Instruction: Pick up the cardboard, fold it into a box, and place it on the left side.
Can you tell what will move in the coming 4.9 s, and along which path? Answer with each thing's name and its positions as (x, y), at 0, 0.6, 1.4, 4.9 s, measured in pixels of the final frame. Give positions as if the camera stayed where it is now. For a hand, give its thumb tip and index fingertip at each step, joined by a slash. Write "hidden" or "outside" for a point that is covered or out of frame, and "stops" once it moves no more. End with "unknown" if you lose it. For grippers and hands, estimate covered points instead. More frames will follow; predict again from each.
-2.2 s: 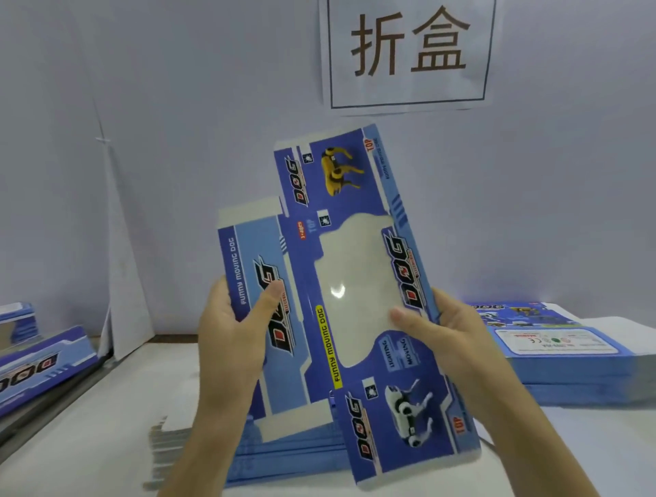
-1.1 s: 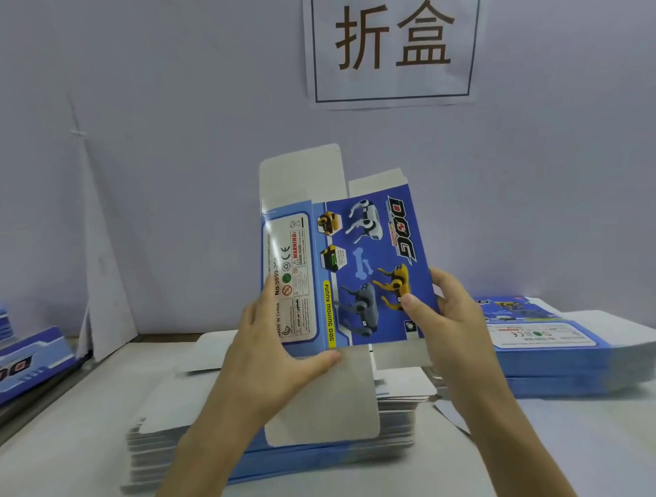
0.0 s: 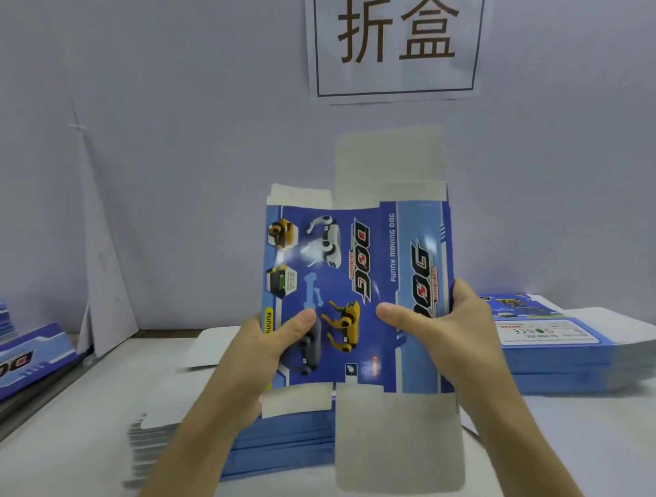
blue robot dog cardboard box: (359, 297) (361, 296) (318, 229) hidden
left hand: (314, 311)/(320, 330) (304, 303)/(301, 294) (294, 278)/(298, 269) unknown
right hand: (382, 312)/(408, 289) (418, 282)/(409, 273) (428, 257)/(498, 175) unknown

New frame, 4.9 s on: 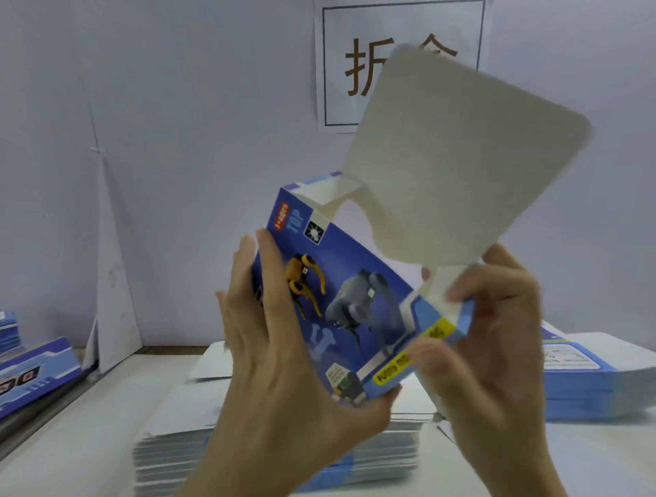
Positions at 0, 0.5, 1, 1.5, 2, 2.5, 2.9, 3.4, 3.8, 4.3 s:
blue robot dog cardboard box: hidden hidden (350, 315) (334, 346) (345, 371) (335, 373) (328, 372) (300, 372) (296, 373) (308, 367)

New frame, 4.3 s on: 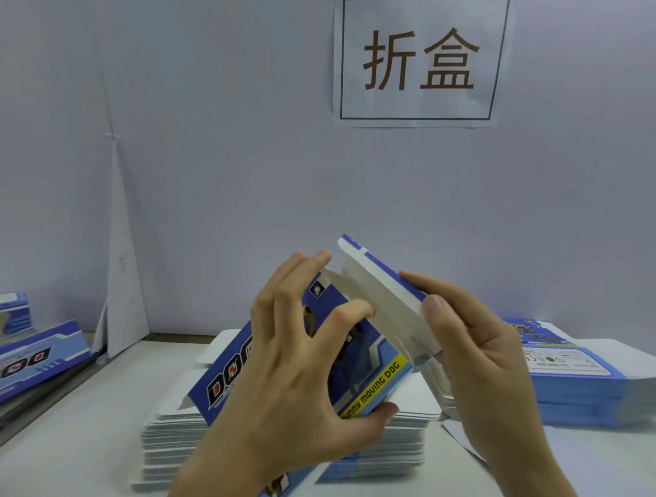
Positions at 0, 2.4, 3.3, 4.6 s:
blue robot dog cardboard box: (323, 359) (376, 399) (363, 368) (330, 361)
left hand: (400, 407)/(372, 307) (365, 362)/(337, 280) (349, 361)/(320, 284) (398, 415)/(361, 288)
right hand: (429, 303)/(394, 284) (456, 329)/(430, 291) (402, 376)/(417, 260) (411, 326)/(382, 293)

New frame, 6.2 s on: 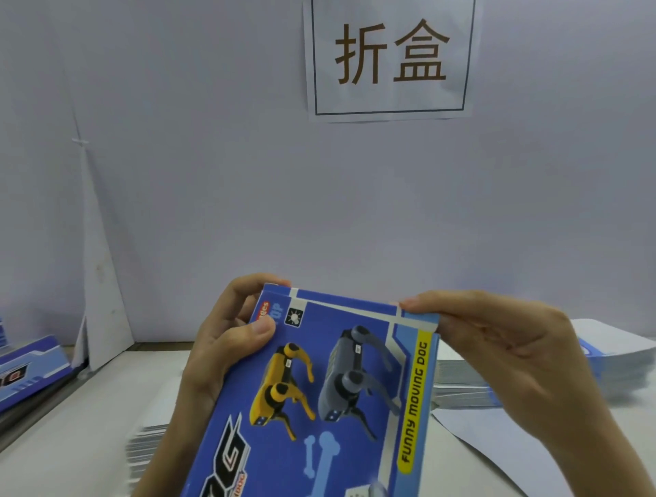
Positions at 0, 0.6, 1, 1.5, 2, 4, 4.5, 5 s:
blue robot dog cardboard box: (313, 415) (296, 409) (305, 399) (333, 405) (301, 351) (351, 396) (320, 347) (307, 343)
left hand: (279, 326)/(293, 297) (247, 314)/(277, 287) (282, 298)/(277, 274) (274, 317)/(275, 294) (191, 304)/(199, 313) (365, 448)/(360, 305) (340, 402)/(309, 267) (330, 387)/(300, 266)
right hand: (433, 317)/(409, 296) (429, 309)/(403, 281) (389, 328)/(375, 269) (377, 327)/(374, 301) (385, 376)/(356, 312) (449, 295)/(423, 301) (504, 315)/(448, 310) (421, 307)/(407, 301)

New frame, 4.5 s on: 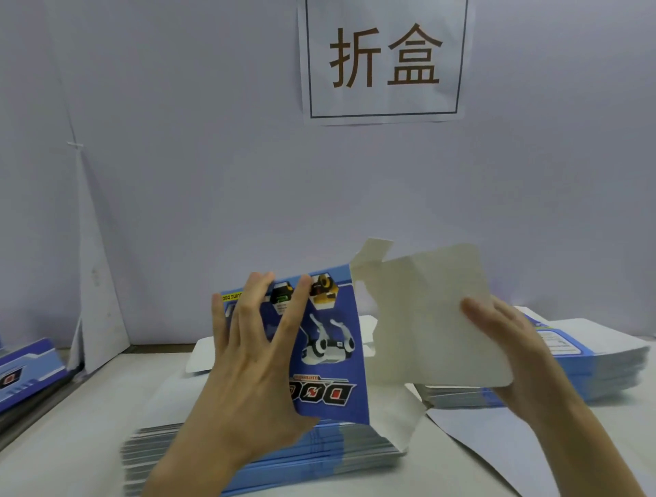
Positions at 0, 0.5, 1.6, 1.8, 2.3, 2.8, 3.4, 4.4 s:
blue robot dog cardboard box: (313, 348) (300, 345) (301, 356) (288, 314) (354, 340) outside hidden hidden
blue robot dog cardboard box: (296, 382) (296, 382) (296, 382) (296, 382) (296, 382) (296, 382) (275, 371) (305, 325)
left hand: (333, 402)/(302, 269) (322, 388)/(294, 268) (329, 411)/(307, 281) (330, 371)/(263, 260) (287, 361)/(288, 314) (20, 239)/(29, 250) (333, 411)/(317, 362) (279, 310)/(238, 256)
right hand: (490, 316)/(438, 311) (413, 308)/(399, 302) (418, 301)/(405, 297) (432, 288)/(410, 278) (390, 306)/(382, 295) (390, 312)/(348, 317) (354, 360)/(349, 349) (385, 316)/(382, 304)

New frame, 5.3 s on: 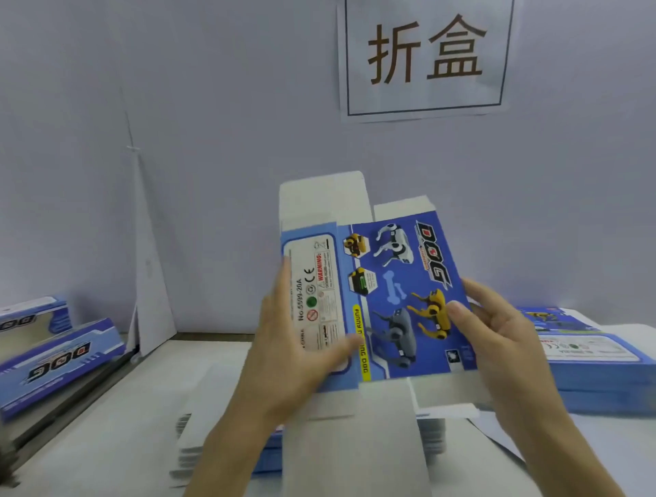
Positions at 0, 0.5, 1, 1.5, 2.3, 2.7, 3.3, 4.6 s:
blue robot dog cardboard box: (377, 302) (371, 302) (368, 301) (365, 311) (374, 318) (385, 312) (334, 256) (425, 380)
left hand: (370, 337)/(295, 249) (380, 396)/(291, 266) (359, 407)/(342, 280) (328, 355)/(335, 325) (322, 321)/(324, 313) (326, 324)/(326, 312) (326, 315)/(333, 308) (353, 355)/(343, 298)
right hand: (449, 301)/(443, 276) (448, 300)/(449, 272) (396, 322)/(412, 266) (412, 334)/(421, 289) (425, 316)/(418, 305) (438, 312)/(431, 296) (367, 371)/(372, 308) (439, 324)/(448, 243)

